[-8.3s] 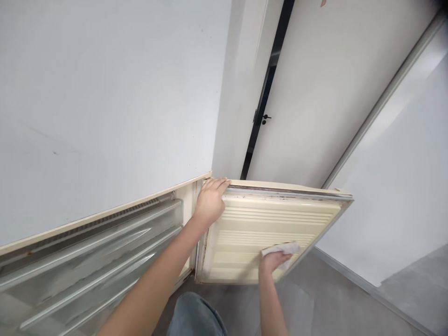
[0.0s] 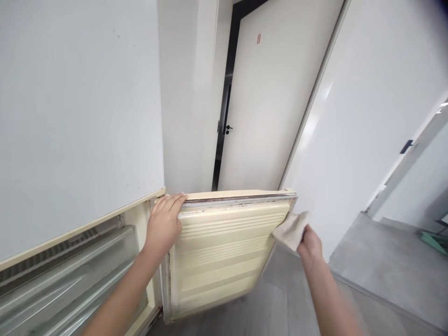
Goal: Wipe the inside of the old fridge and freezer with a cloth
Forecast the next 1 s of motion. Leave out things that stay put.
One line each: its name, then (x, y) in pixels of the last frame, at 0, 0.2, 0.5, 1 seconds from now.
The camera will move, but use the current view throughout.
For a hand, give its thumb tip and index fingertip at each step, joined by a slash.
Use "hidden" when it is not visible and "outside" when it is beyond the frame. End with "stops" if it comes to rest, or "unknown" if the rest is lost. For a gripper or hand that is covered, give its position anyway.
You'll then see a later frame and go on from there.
white cleaning cloth: (292, 231) (330, 196) (296, 197) (285, 249)
right hand: (299, 220)/(297, 219) (341, 192)/(335, 192) (296, 188)/(291, 190) (283, 234)/(278, 234)

